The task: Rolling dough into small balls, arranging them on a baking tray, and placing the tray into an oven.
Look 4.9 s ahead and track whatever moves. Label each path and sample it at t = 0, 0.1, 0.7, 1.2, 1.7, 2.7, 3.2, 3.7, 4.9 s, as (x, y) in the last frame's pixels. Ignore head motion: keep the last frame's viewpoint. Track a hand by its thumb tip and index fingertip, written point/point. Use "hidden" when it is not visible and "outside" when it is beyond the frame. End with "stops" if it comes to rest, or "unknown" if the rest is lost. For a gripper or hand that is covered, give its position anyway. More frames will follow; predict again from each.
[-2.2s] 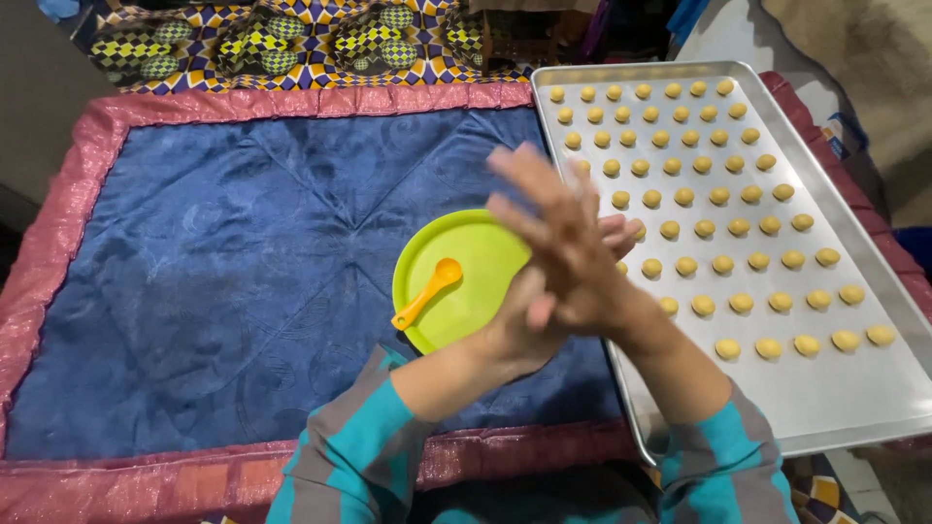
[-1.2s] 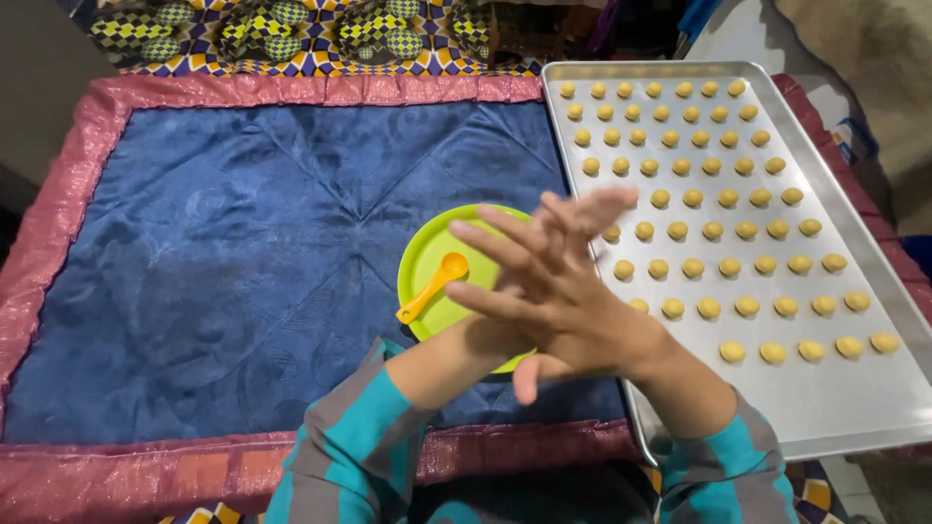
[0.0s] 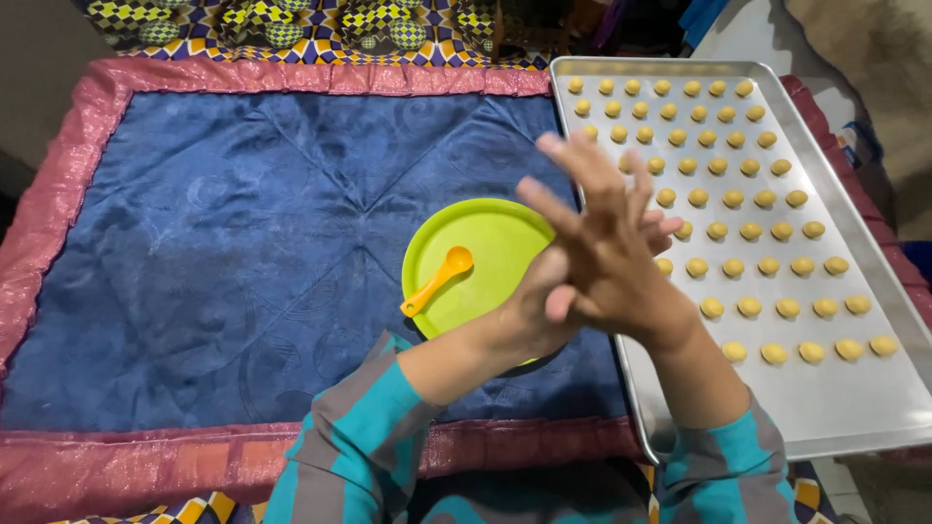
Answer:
small yellow dough ball: hidden hidden hidden (533, 209) (588, 205) (586, 227) stops
left hand: (587, 250)/(633, 209) (570, 224)/(613, 193) (558, 303)/(614, 199) (518, 155)/(567, 127) (589, 219)/(610, 175) (584, 234)/(608, 180) (583, 227)/(606, 189) (575, 233)/(616, 197) (586, 225)/(619, 198)
right hand: (545, 323)/(507, 195) (542, 307)/(514, 188) (527, 300)/(515, 194) (535, 237)/(529, 181) (562, 224)/(585, 174) (567, 221)/(580, 201) (565, 224)/(582, 206) (571, 225)/(580, 214) (575, 223)/(580, 211)

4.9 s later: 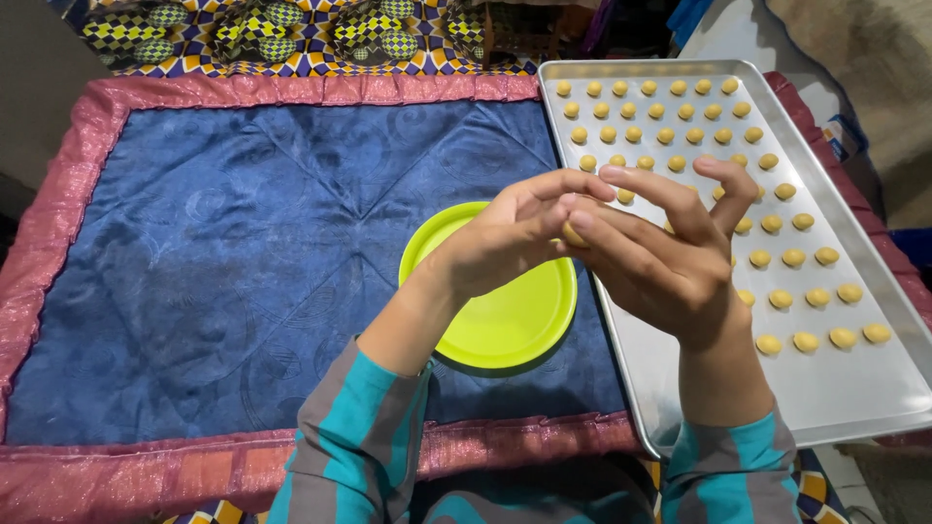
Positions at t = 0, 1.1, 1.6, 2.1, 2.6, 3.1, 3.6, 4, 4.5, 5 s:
lime green plate with orange spoon: (488, 287) (488, 287) (488, 287) (488, 287) (488, 287) (488, 287) (456, 282) (388, 279) (243, 273) (346, 267)
small yellow dough ball: (575, 233) (609, 251) (704, 274) (898, 237) (754, 300) (678, 284) stops
left hand: (571, 224)/(605, 197) (589, 265)/(616, 198) (632, 297)/(658, 236) (662, 301)/(685, 248) (654, 288)/(661, 257) (551, 265)/(576, 234) (379, 262)/(369, 257) (306, 264)/(300, 257) (158, 259)/(143, 246) (504, 254)/(507, 249)
right hand: (563, 223)/(566, 211) (575, 302)/(583, 225) (619, 335)/(646, 233) (723, 313)/(724, 284) (686, 339)/(687, 321) (677, 360)/(684, 314) (625, 366)/(620, 324) (629, 373)/(620, 336) (666, 372)/(654, 341) (859, 272)/(868, 253)

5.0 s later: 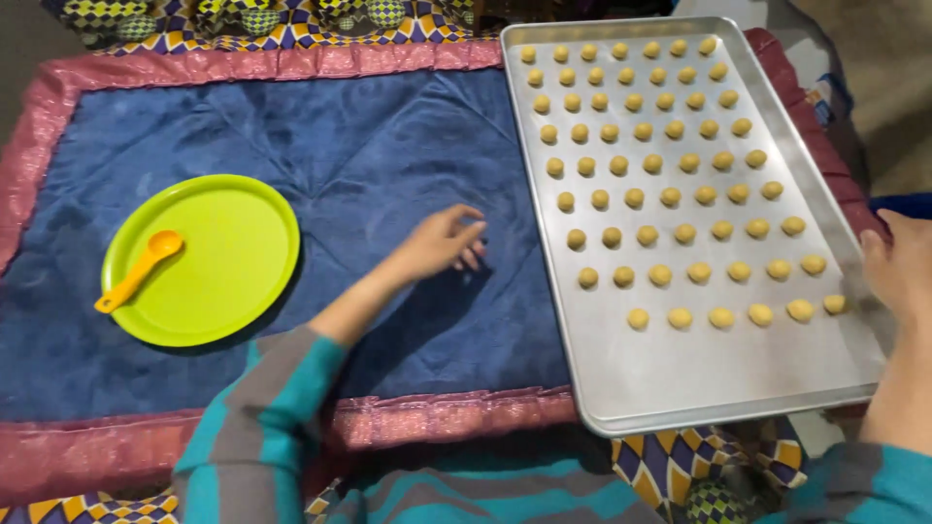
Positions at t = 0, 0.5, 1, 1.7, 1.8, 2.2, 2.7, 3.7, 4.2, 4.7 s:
metal baking tray: (679, 201) (681, 196) (600, 189) (548, 176) (550, 178) (557, 180) (569, 179) stops
small yellow dough ball: (638, 319) (638, 319) (638, 319) (638, 319) (638, 319) (638, 319) (507, 291) hidden hidden hidden
left hand: (475, 226)/(481, 220) (541, 235)/(532, 232) (448, 209)/(442, 209) (409, 200)/(392, 197) (414, 203)/(397, 196) (418, 207)/(407, 199) (506, 297)/(511, 283) (503, 312)/(507, 277) (530, 324)/(542, 290) (528, 321)/(541, 291)
right hand: (869, 235)/(881, 214) (820, 240)/(831, 229) (741, 255)/(750, 246) (701, 192)/(704, 186) (701, 179)/(705, 172) (734, 172)/(724, 168) (728, 188)/(733, 167) (546, 312)/(554, 291) (607, 314)/(601, 282) (598, 313)/(598, 296)

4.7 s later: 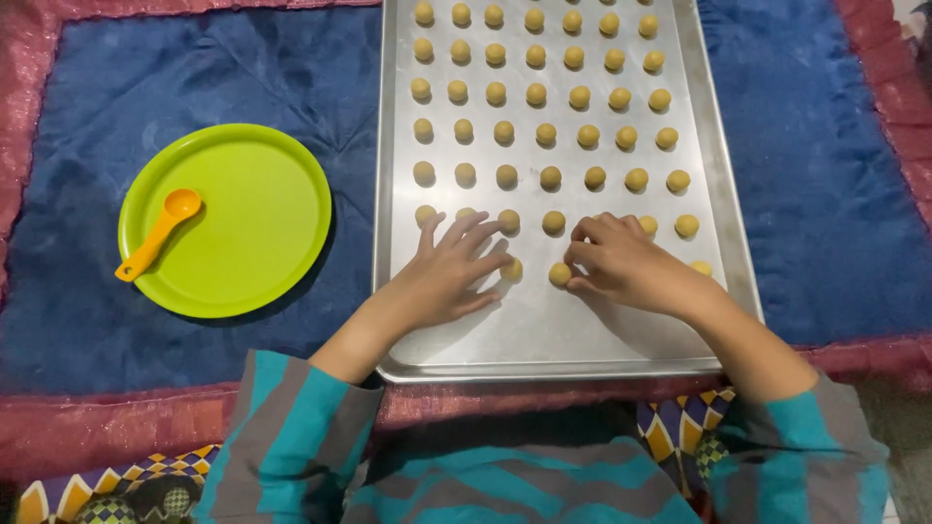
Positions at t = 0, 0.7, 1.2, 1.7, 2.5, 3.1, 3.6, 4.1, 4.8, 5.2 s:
left hand: (495, 294)/(510, 262) (494, 298)/(511, 263) (492, 294)/(505, 257) (487, 295)/(502, 252) (486, 291)/(502, 248) (489, 291)/(501, 247) (413, 208)/(389, 172) (398, 241)/(363, 236) stops
right hand: (570, 286)/(573, 268) (626, 276)/(622, 268) (664, 268)/(660, 234) (655, 283)/(667, 273) (689, 284)/(696, 256) (723, 216)/(706, 188) (734, 208)/(758, 180) (698, 224)/(707, 217) (706, 225)/(706, 226) (713, 217)/(709, 216)

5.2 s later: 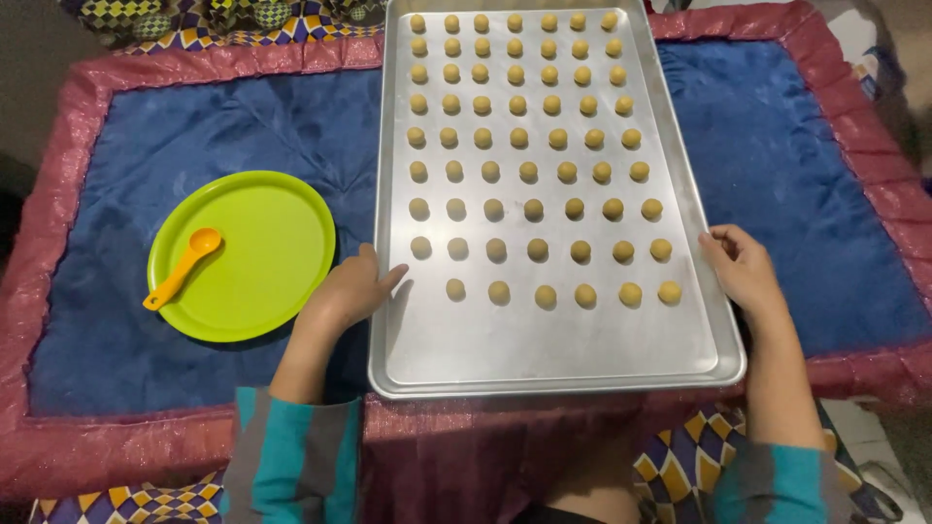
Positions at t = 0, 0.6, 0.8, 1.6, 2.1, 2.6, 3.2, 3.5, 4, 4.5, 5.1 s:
metal baking tray: (533, 178) (543, 177) (548, 161) (526, 141) (513, 138) (513, 132) (485, 164) (480, 185) (472, 179) (450, 181) (400, 144)
left hand: (399, 269)/(369, 266) (402, 238)/(381, 249) (398, 222)/(388, 237) (375, 191)/(357, 197) (356, 203)/(339, 192) (359, 222)/(341, 208) (320, 250)/(303, 227) (313, 263)/(299, 231) (307, 255)/(299, 235) (287, 261)/(276, 238) (221, 265)/(207, 241)
right hand: (705, 242)/(701, 241) (701, 246)/(703, 242) (708, 231)/(713, 230) (696, 237)/(702, 228) (707, 253)/(705, 229) (709, 230)/(706, 211) (683, 279)/(685, 250) (676, 302)/(681, 281) (658, 301)/(662, 275) (638, 289)/(641, 264) (607, 236)/(605, 207)

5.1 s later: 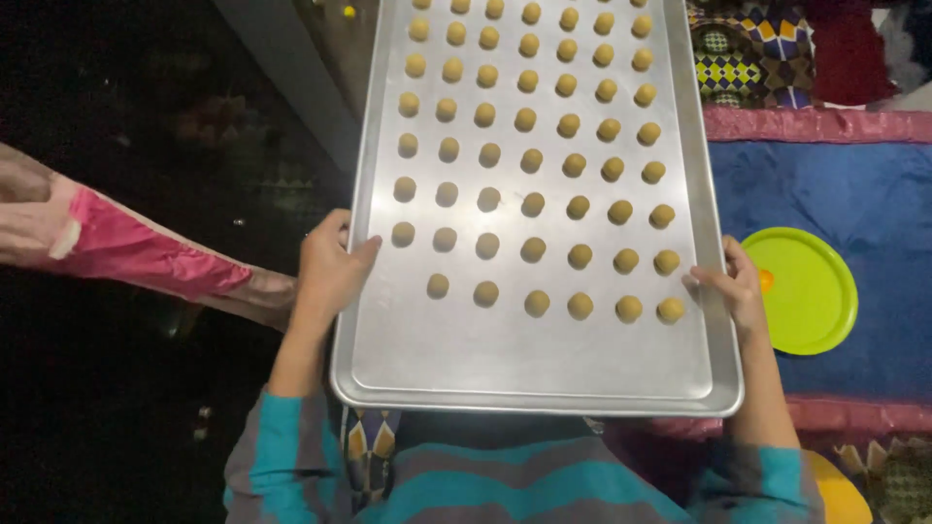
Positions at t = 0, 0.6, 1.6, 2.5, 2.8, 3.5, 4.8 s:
metal baking tray: (532, 170) (525, 114) outside outside outside outside outside
left hand: (370, 248)/(362, 226) (379, 201)/(365, 190) (335, 39)/(328, 25) (378, 22)/(372, 4) (379, 10)/outside outside outside
right hand: (698, 278)/(702, 250) (683, 198)/(697, 181) (630, 71)/(639, 50) (663, 62)/(672, 45) (672, 46)/(679, 27) outside outside

